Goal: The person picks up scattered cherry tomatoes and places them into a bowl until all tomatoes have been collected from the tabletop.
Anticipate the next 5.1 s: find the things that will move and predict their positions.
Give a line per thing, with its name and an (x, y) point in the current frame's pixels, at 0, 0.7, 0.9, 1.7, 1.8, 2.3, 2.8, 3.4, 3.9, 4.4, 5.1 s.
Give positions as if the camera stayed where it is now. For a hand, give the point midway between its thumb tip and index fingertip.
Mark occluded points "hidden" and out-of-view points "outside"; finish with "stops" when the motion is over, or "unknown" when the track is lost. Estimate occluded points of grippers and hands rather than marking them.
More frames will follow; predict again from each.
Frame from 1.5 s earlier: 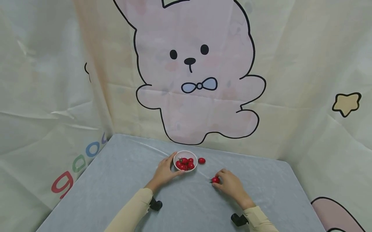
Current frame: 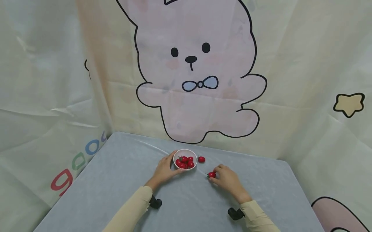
red cherry tomato: (212, 175) (204, 169) (203, 167) (200, 162) (201, 162) (198, 158) (192, 157) (191, 157) (191, 156) (188, 154) (186, 154)
right hand: (215, 178) (206, 173) (205, 171) (202, 166) (202, 166) (199, 160) (194, 159) (194, 159) (193, 157) (190, 155) (191, 154)

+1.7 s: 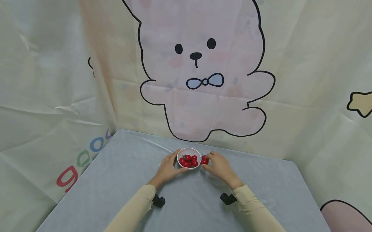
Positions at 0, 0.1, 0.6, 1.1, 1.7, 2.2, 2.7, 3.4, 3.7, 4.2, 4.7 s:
red cherry tomato: (205, 162) (205, 161) (202, 157) (196, 156) (195, 157) (195, 155) (192, 153) stops
right hand: (206, 166) (206, 165) (203, 160) (198, 158) (198, 159) (197, 156) (193, 154) (195, 153) (195, 154) stops

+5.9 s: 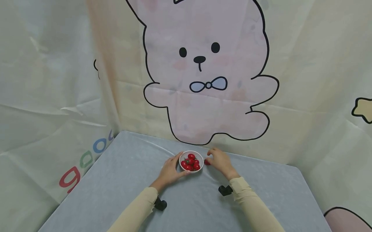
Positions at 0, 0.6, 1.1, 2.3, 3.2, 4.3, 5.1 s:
red cherry tomato: (207, 162) (207, 162) (208, 161) (210, 158) (207, 155) (200, 156) (198, 158)
right hand: (210, 158) (210, 161) (209, 164) (212, 160) (209, 157) (201, 158) (201, 158)

